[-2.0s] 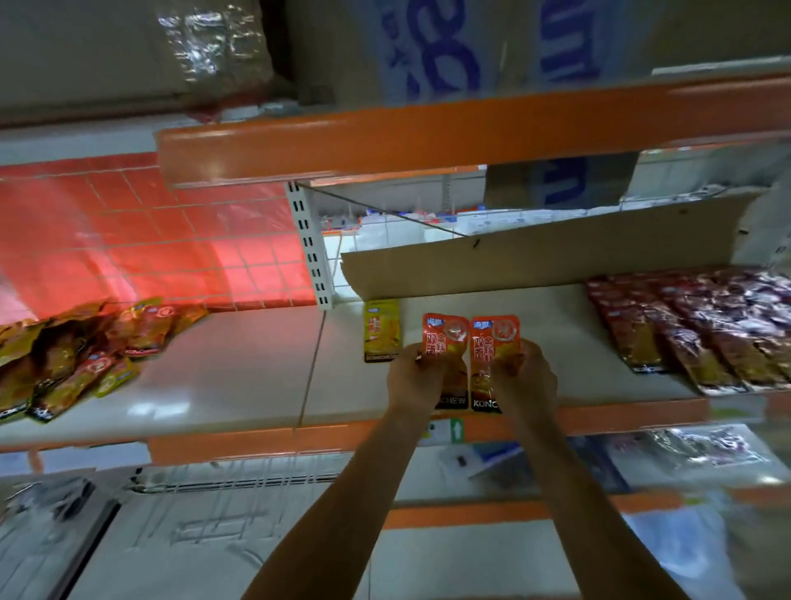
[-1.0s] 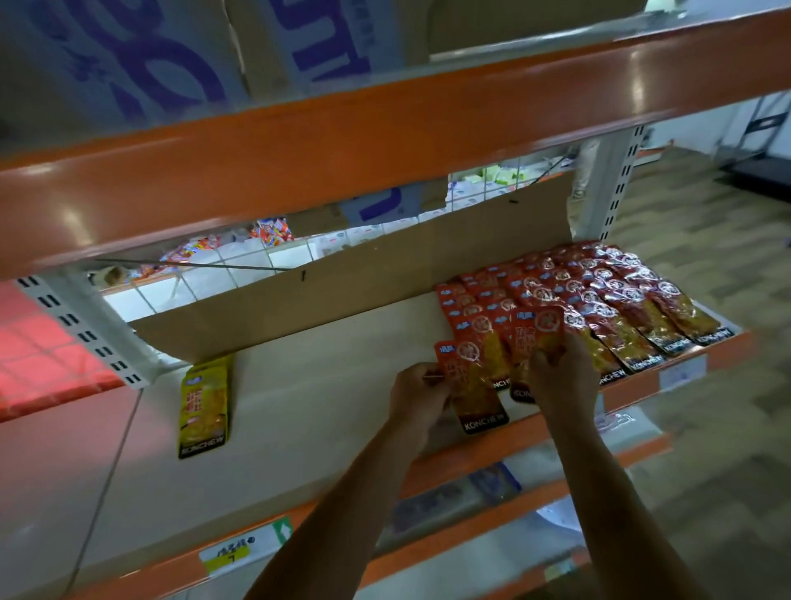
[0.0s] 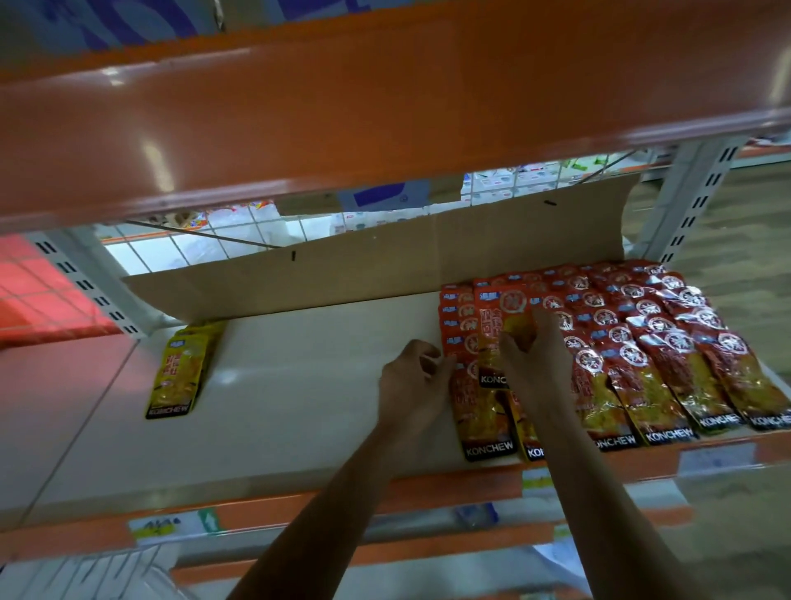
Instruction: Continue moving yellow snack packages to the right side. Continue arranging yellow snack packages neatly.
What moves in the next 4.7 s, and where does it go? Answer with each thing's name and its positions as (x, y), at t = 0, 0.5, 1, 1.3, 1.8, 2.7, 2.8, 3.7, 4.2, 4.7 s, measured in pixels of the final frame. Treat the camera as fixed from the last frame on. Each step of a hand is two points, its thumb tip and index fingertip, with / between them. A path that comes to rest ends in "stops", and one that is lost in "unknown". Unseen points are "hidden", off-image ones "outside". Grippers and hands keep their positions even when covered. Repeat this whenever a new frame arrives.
red snack packet: (502, 334) (452, 336) (415, 323) (423, 318) stops
left hand: (452, 352)/(438, 351) (443, 341)/(419, 313) (410, 321)/(403, 312) (418, 320)/(410, 319) (437, 330)/(426, 317) (432, 338)/(429, 329) (413, 341)/(413, 331) outside outside outside
right hand: (503, 336)/(521, 310) (471, 340)/(479, 305) (471, 335)/(471, 306) (464, 331)/(466, 304) (467, 332)/(466, 305) (451, 343)/(452, 317) (434, 351)/(432, 325) outside outside outside

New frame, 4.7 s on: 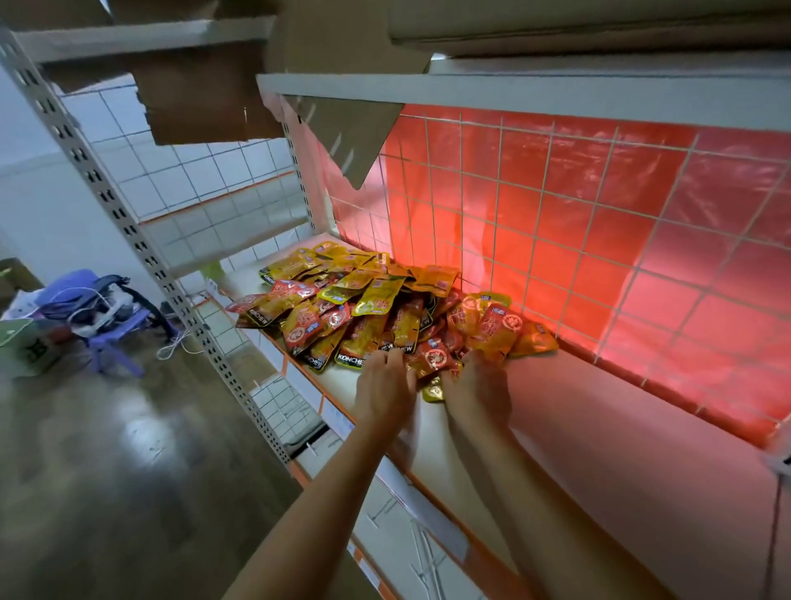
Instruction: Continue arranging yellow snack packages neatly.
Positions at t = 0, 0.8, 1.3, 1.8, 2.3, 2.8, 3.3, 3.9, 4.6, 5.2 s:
red snack packet: (494, 334) (477, 395) (582, 487) outside outside hidden outside outside outside outside
yellow snack packet: (434, 390) (464, 430) (550, 491) (741, 548) outside outside outside outside outside outside
red snack packet: (426, 359) (463, 398) (493, 429) stops
left hand: (412, 367)/(402, 361) (450, 398)/(443, 392) (529, 481)/(531, 467) (703, 559)/(692, 543) outside outside outside outside outside outside
right hand: (445, 367)/(467, 360) (479, 419)/(468, 399) (592, 472)/(585, 476) outside outside outside outside outside outside outside

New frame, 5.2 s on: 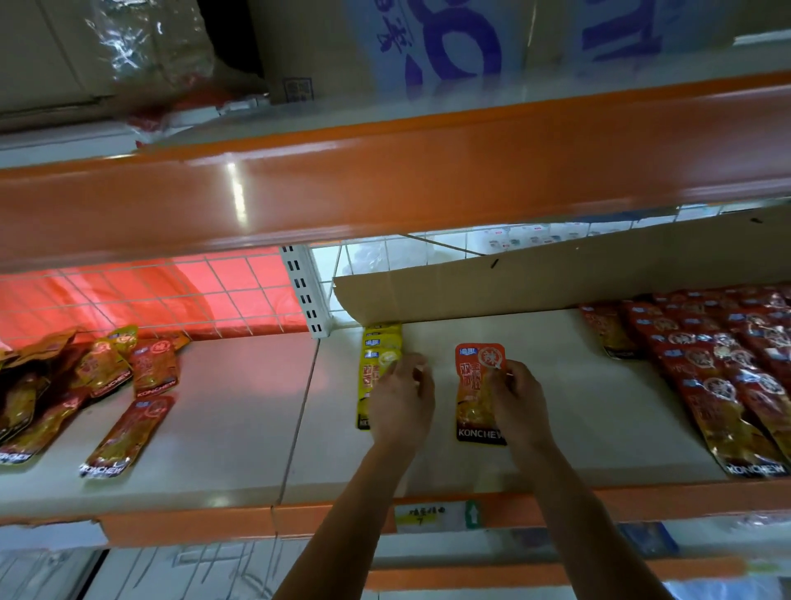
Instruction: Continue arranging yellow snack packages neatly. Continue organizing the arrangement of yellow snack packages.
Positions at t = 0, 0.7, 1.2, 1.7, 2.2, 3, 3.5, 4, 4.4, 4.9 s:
red snack packet: (480, 392) (609, 342) (610, 344) (605, 336) (611, 333) stops
red snack packet: (127, 437) (127, 437) (127, 437) (127, 437) (127, 437) (143, 418) (111, 428) (99, 432) (149, 397) (315, 353)
red snack packet: (154, 367) (154, 367) (154, 367) (154, 367) (154, 367) (154, 367) (150, 365) (164, 363) (202, 377) (357, 343)
left hand: (424, 365)/(423, 357) (597, 343)/(597, 329) (617, 337)/(600, 329) (602, 338)/(587, 324) (437, 360)/(419, 340) (138, 419)/(123, 415) (120, 427)/(81, 431) (93, 426)/(59, 435) (147, 384)/(132, 389) (308, 351)/(299, 340)
right hand: (492, 366)/(492, 361) (663, 342)/(655, 320) (666, 346)/(661, 324) (633, 341)/(627, 324) (453, 367)/(446, 341) (183, 396)/(185, 394) (150, 373)/(174, 358) (159, 385)/(184, 354) (200, 382)/(219, 371) (363, 346)/(372, 344)

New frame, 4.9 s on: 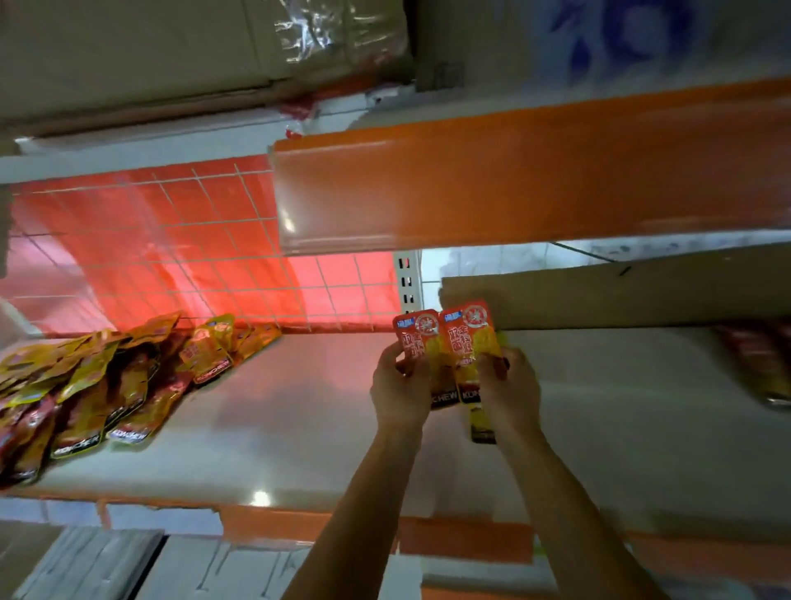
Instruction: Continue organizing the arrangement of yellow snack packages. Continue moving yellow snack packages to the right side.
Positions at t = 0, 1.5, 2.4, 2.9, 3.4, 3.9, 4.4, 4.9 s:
red snack packet: (426, 356) outside outside hidden hidden hidden hidden hidden
red snack packet: (472, 349) outside outside outside stops
left hand: (423, 354)/(410, 341) outside/(761, 368) outside/(754, 349) outside/(765, 374) (781, 385)/(737, 367) (554, 388)/(526, 368) (307, 391)/(280, 374) (167, 405)/(162, 404)
right hand: (482, 353)/(487, 352) outside outside outside outside (576, 404)/(561, 370) (320, 403)/(321, 371) (213, 382)/(205, 359)

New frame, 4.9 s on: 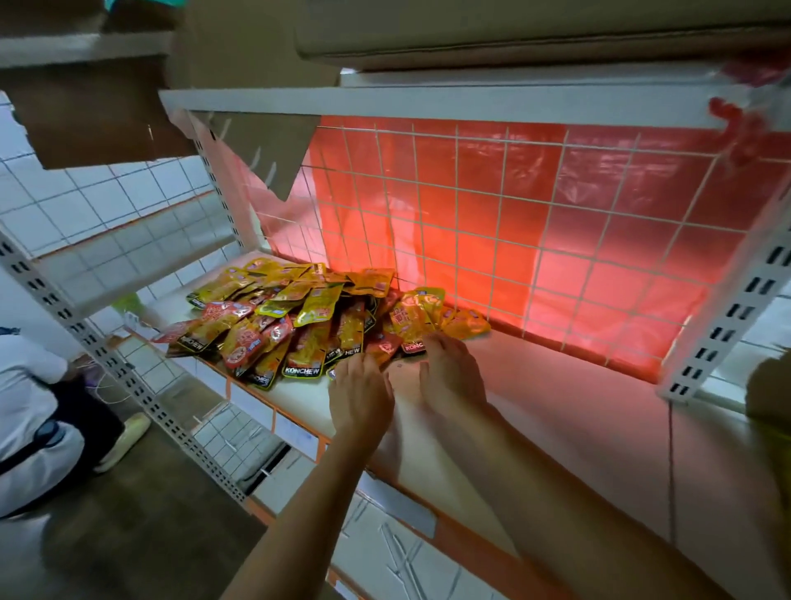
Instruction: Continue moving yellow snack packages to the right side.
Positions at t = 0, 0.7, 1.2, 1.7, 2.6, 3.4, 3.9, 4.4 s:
red snack packet: (377, 350) (378, 347) (424, 355) (516, 395) outside outside outside outside
yellow snack packet: hidden (437, 318) (442, 326) (533, 336) outside outside outside outside
left hand: (382, 368)/(375, 363) (376, 367)/(361, 366) (415, 357)/(413, 370) (468, 368)/(477, 378) outside outside/(787, 507) outside outside
right hand: (428, 361)/(422, 333) (411, 338)/(441, 321) (430, 346)/(422, 346) (525, 388)/(521, 379) outside outside outside outside

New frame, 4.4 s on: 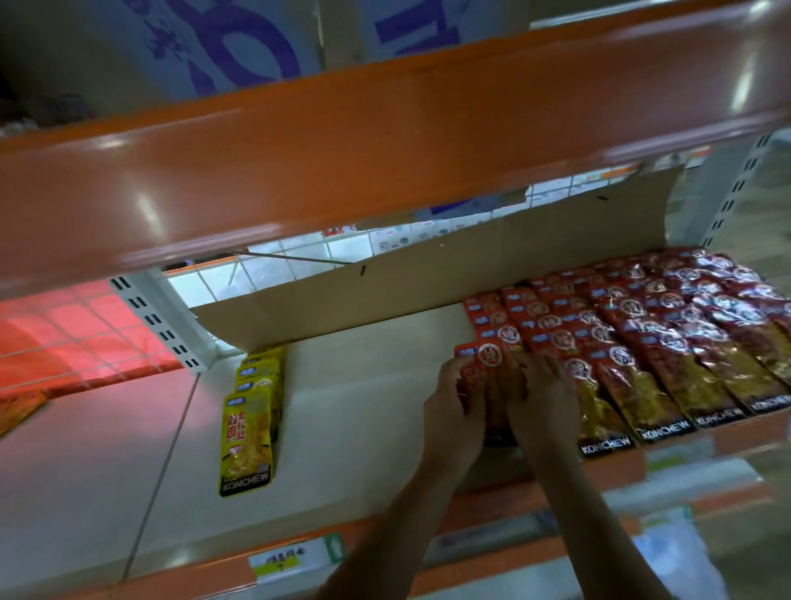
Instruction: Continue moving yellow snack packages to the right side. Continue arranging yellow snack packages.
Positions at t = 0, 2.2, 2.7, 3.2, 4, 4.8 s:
yellow snack packet: outside outside outside outside outside (109, 415)
yellow snack packet: (4, 416) (4, 416) (4, 416) (9, 413) outside (115, 422)
right hand: (517, 371)/(516, 354) (148, 430)/(156, 406) (40, 445)/(50, 428) outside/(4, 441) outside/(3, 437) (107, 423)/(134, 396)

